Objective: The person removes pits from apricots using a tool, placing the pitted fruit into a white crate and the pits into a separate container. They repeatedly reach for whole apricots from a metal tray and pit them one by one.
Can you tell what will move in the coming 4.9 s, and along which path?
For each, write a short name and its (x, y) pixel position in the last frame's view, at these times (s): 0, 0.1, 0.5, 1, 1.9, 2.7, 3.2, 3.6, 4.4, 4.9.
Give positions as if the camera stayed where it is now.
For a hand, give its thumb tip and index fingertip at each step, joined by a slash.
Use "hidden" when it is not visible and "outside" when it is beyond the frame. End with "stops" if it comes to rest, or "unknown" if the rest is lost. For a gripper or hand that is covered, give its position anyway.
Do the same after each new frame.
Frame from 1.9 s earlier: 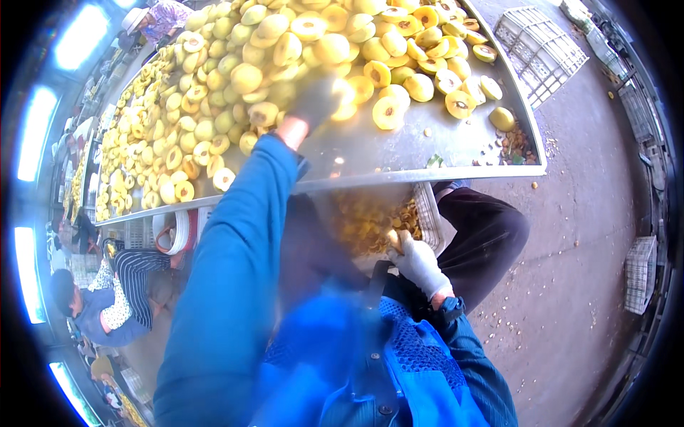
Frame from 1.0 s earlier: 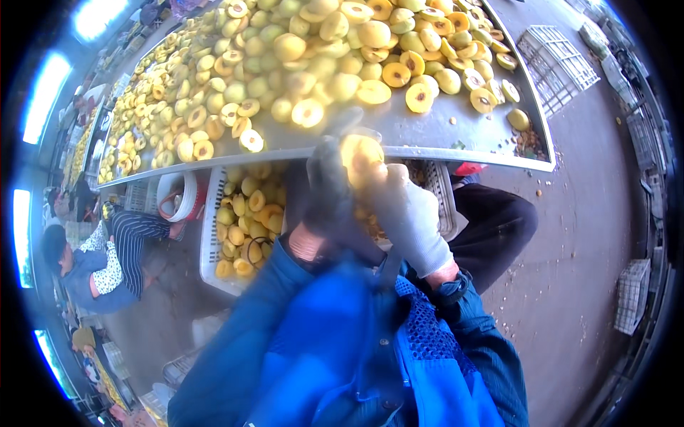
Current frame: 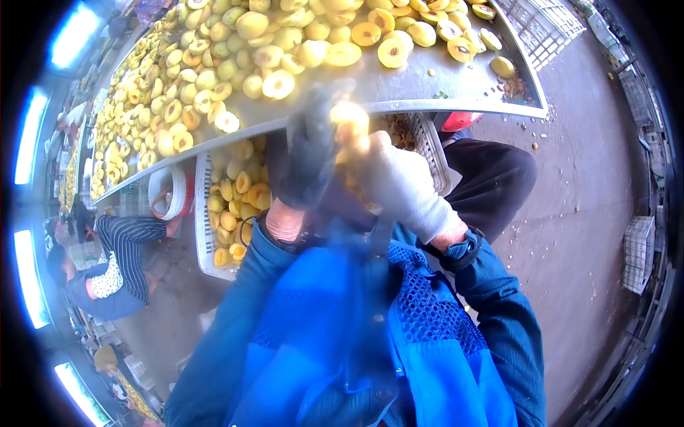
wooden-handled pitting tool: (359, 142) (359, 146) (351, 150) (356, 170) (405, 178) (425, 123) (365, 126) (355, 143) (361, 153) (387, 161)
yellow apricot half: (348, 122) (349, 121) (347, 123) (350, 136) hidden hidden hidden hidden hidden hidden
yellow apricot half: (342, 54) (342, 54) (342, 54) (342, 54) (342, 54) (363, 91) (333, 117) (336, 123) (361, 132) (303, 102)
left hand: (334, 102)/(343, 83) (350, 120)/(346, 84) (354, 111)/(349, 82) (341, 108)/(360, 96) (239, 204)/(228, 196) (372, 90)/(373, 64) (292, 90)/(330, 78) (320, 105)/(331, 88) (340, 108)/(366, 101) (276, 85)/(303, 70)
right hand: (355, 174)/(357, 157) (360, 174)/(358, 151) (351, 171)/(341, 170) (349, 188)/(344, 189) (404, 175)/(412, 171) (406, 134)/(413, 124) (369, 136)/(363, 117) (359, 168)/(357, 150) (356, 177)/(354, 173) (393, 174)/(383, 158)

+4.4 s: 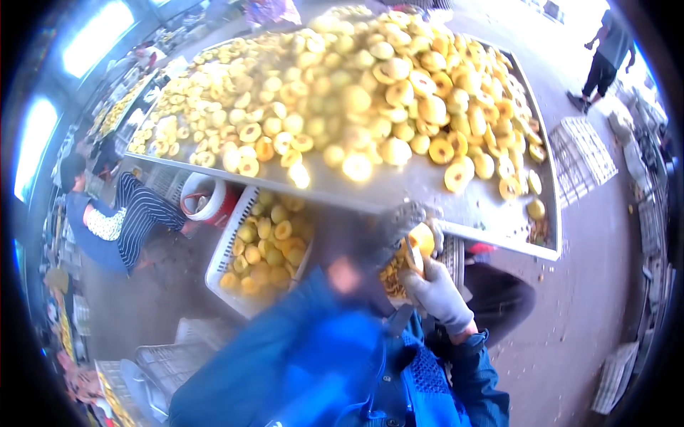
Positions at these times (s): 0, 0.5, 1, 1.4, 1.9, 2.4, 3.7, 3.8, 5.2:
wooden-handled pitting tool: (414, 254) (422, 262) (410, 270) (409, 278) (470, 254) (438, 219) (423, 269) (418, 269) (410, 280)
yellow apricot half: (422, 239) (385, 195) hidden hidden hidden hidden hidden hidden hidden
yellow apricot half: (456, 177) (456, 177) (456, 177) (456, 177) (458, 183) (430, 201) (417, 213) (412, 214) hidden
left hand: (418, 217)/(436, 217) (375, 174)/(397, 169) (280, 232)/(280, 218) (400, 179)/(403, 158) (460, 180)/(463, 178) (418, 179)/(439, 191) (414, 201)/(429, 195) (410, 209)/(420, 194) (430, 157)/(437, 138)
right hand: (404, 271)/(401, 267) (422, 274)/(419, 258) (405, 275)/(412, 266) (406, 286)/(409, 277) (454, 258)/(459, 252) (429, 232)/(439, 209) (413, 281)/(407, 288) (409, 278)/(404, 283) (410, 283)/(413, 283)

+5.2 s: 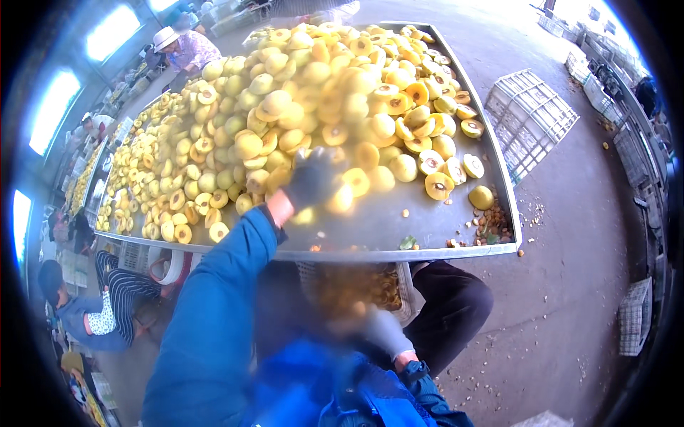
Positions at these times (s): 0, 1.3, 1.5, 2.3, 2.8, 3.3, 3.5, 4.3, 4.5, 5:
wooden-handled pitting tool: (359, 310) (363, 312) (366, 311) (389, 245) (339, 270) (334, 278) (341, 277) (339, 308) (331, 321) (360, 304)
yellow apricot half: hidden (327, 215) (327, 215) (353, 218) (330, 244) (342, 236) (344, 237) (345, 265) (340, 285) (307, 245)
left hand: (343, 182)/(347, 159) (308, 125)/(303, 107) (327, 126)/(323, 111) (347, 224)/(345, 196) (276, 247)/(311, 224) (321, 264)/(322, 243) (330, 260)/(327, 241) (307, 294)/(348, 266) (310, 307)/(339, 282) (264, 260)/(286, 241)
right hand: (358, 313)/(364, 310) (362, 317)/(366, 309) (363, 318)/(365, 310) (369, 249)/(378, 241) (346, 291)/(341, 271) (337, 306)/(332, 276) (343, 305)/(339, 281) (329, 327)/(323, 323) (323, 340)/(323, 338) (361, 316)/(366, 311)

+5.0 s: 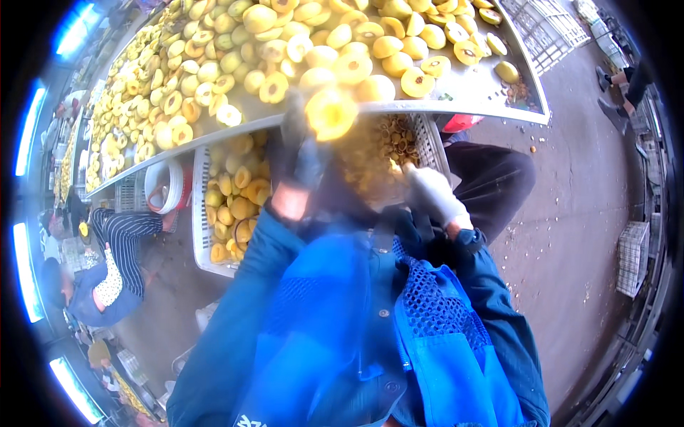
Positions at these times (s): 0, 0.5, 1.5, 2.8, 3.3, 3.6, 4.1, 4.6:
wooden-handled pitting tool: (398, 170) (393, 183) (368, 145) (314, 162) (314, 161) (312, 161) stops
yellow apricot half: (318, 82) (319, 86) (353, 103) (291, 146) (297, 145) (302, 147) stops
left hand: (296, 108)/(317, 93) (302, 96)/(291, 72) (339, 129)/(331, 81) (267, 145)/(286, 132) (293, 150)/(286, 136) (299, 156)/(287, 141) (281, 137)/(292, 132) (288, 129)/(296, 133)
right hand: (400, 184)/(405, 178) (395, 197)/(402, 187) (365, 134)/(358, 136) (321, 182)/(317, 166) (310, 176)/(319, 164) (310, 173)/(320, 163) (309, 169)/(315, 169) (313, 166)/(319, 166)

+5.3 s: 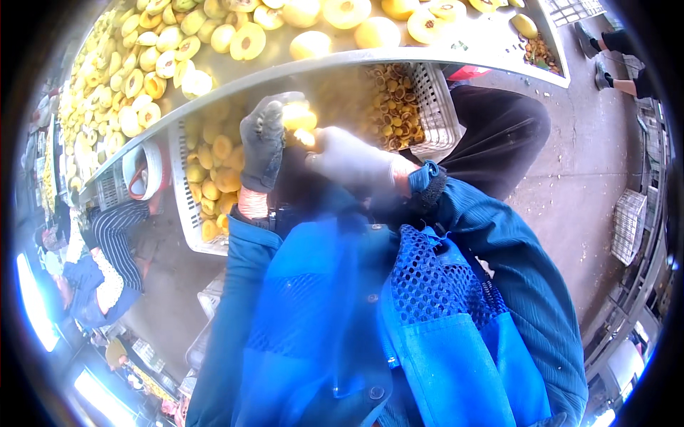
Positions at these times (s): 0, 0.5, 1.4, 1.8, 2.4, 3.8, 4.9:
wooden-handled pitting tool: (305, 138) (306, 131) (337, 118) (428, 144) (433, 123) (431, 86) (397, 71)
yellow apricot half: (298, 116) (295, 102) (291, 107) (259, 141) (225, 131) hidden hidden
yellow apricot half: (346, 9) (346, 9) (346, 9) (346, 9) (346, 9) (360, 13) (361, 54)
left hand: (274, 96)/(300, 95) (242, 86)/(283, 76) (243, 105)/(283, 84) (223, 144)/(256, 122) (208, 139)/(213, 129) (357, 16)/outside (316, 69)/(336, 39)
right hand: (307, 157)/(307, 159) (312, 160)/(312, 169) (338, 141)/(338, 124) (425, 134)/(429, 125) (431, 126)/(447, 126) (451, 90)/(455, 99) (383, 54)/(376, 57)

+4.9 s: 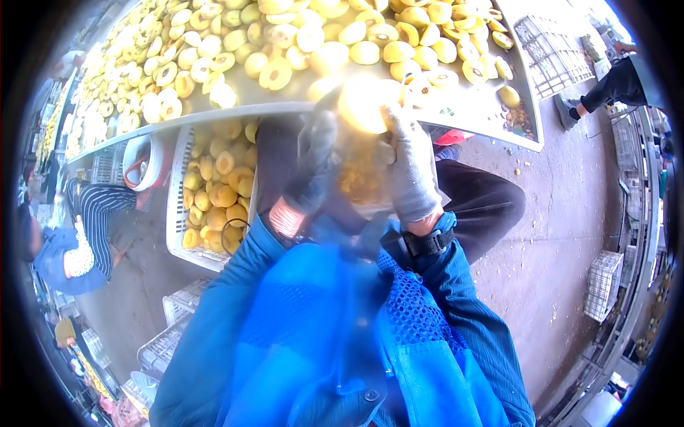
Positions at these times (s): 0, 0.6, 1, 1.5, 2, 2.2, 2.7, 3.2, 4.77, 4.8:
wooden-handled pitting tool: (389, 123) (381, 131) (334, 147) (301, 158) (297, 154) (298, 156) (303, 156) (300, 154) (310, 158) (308, 161)
yellow apricot half: (364, 105) (333, 121) (299, 130) (281, 144) (283, 140) (285, 143) (290, 141) (291, 143) (300, 145) (299, 147)
left hand: (329, 109)/(348, 89) (370, 173)/(349, 100) (262, 118)/(298, 102) (262, 136)/(280, 123) (271, 132)/(284, 125) (272, 136)/(286, 130) (278, 132)/(285, 124) (279, 131)/(285, 120) (293, 134)/(295, 123) (293, 135)/(295, 124)
right hand: (381, 107)/(376, 109) (371, 155)/(376, 142) (323, 170)/(334, 141) (297, 175)/(302, 168) (302, 171)/(305, 168) (297, 170)/(300, 163) (300, 168)/(302, 166) (302, 173)/(302, 178) stops

